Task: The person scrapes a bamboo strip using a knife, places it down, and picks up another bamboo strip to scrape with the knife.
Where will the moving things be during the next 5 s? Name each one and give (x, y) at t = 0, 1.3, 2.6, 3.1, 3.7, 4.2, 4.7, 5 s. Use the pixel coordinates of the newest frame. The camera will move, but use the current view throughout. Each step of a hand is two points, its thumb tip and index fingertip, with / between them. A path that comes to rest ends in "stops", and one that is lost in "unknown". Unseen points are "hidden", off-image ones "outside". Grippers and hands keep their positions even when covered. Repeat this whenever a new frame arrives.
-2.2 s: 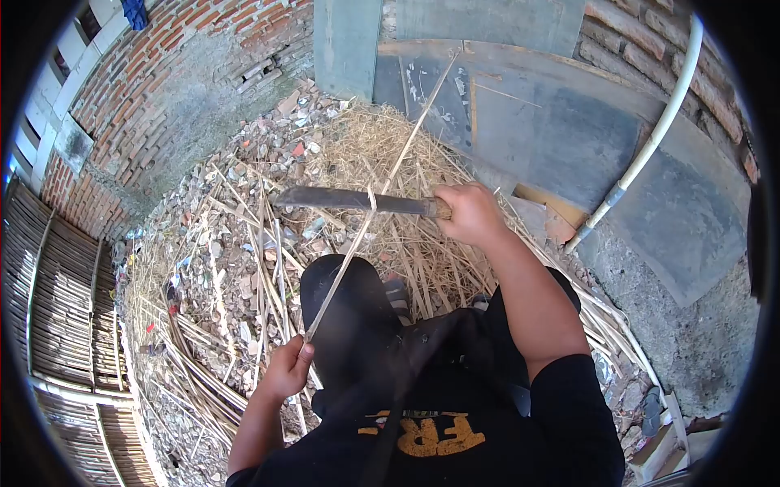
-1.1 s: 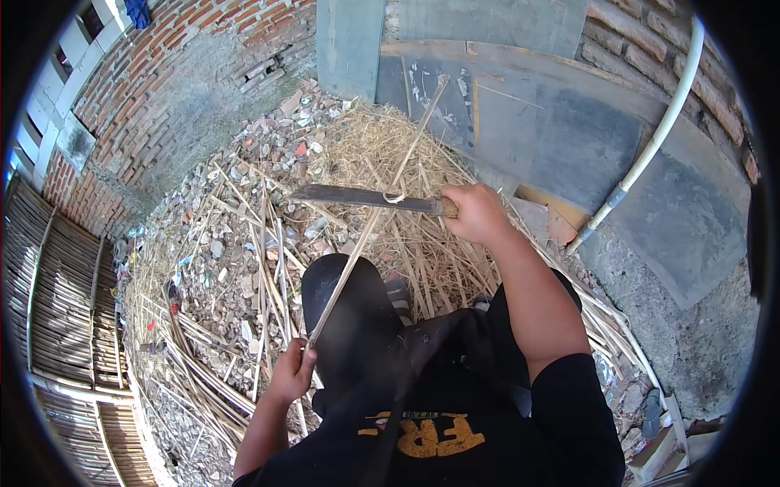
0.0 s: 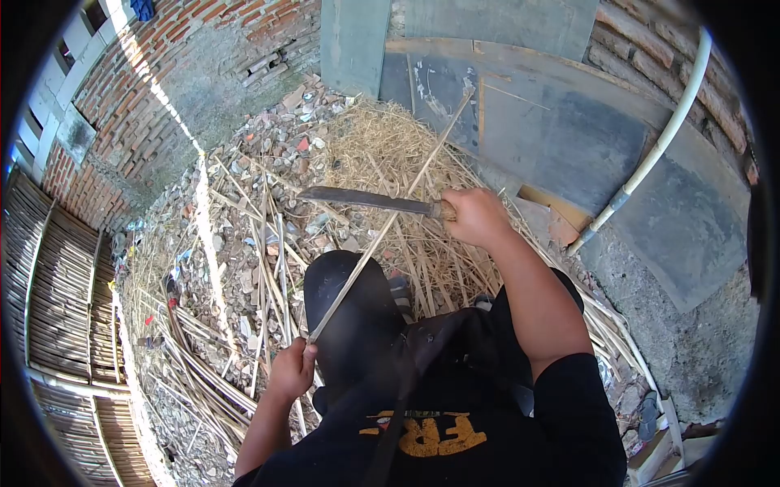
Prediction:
long knife with wooden handle: (384, 202) (363, 248) (377, 202) (350, 249) (446, 203) (465, 186) (368, 230) (378, 218)
long thin bamboo strip: (396, 214) (401, 211) (397, 209) (359, 189) (273, 173) (313, 178) (375, 207) (386, 208)
left hand: (314, 345)/(304, 355) (316, 348)/(306, 354) (313, 344)/(303, 351) (310, 339)/(307, 349) (281, 332)/(291, 344) (292, 339)/(294, 348) (311, 340)/(303, 348) (313, 340)/(304, 344)
right hand: (450, 221)/(446, 205) (437, 243)/(432, 226) (444, 215)/(446, 204) (421, 242)/(417, 230) (460, 223)/(468, 215) (455, 189)/(464, 185) (445, 231)/(440, 218) (445, 232)/(444, 219)

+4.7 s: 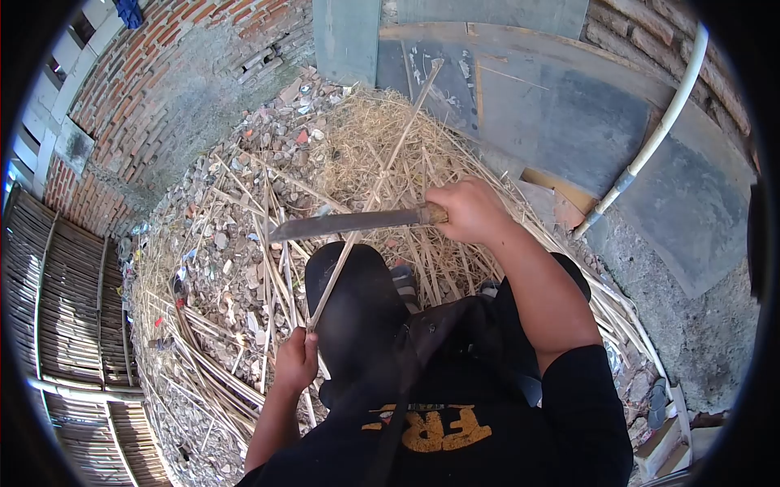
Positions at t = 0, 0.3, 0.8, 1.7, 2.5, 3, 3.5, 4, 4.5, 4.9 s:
long knife with wooden handle: (364, 220) (375, 208) (353, 253) (365, 220) (364, 218) (372, 215) (366, 219) (365, 217) (368, 223) (375, 200)
long thin bamboo strip: (373, 196) (383, 197) (374, 193) (392, 200) (378, 187) (382, 190) (392, 193) (382, 189) (379, 192) (386, 190)
left hand: (313, 334)/(306, 343) (316, 334)/(307, 338) (315, 334)/(307, 344) (320, 336)/(311, 339) (316, 325)/(309, 330) (319, 323)/(312, 330) (323, 325)/(313, 332) (321, 324)/(313, 332) (318, 322)/(310, 329) (326, 321)/(319, 325)
right hand: (443, 218)/(438, 205) (444, 219)/(443, 206) (424, 243)/(422, 230) (438, 222)/(434, 211) (435, 223)/(432, 212) (443, 219)/(441, 209) (437, 222)/(434, 211) (439, 221)/(439, 211) (438, 222)/(435, 213) (444, 211)/(443, 203)

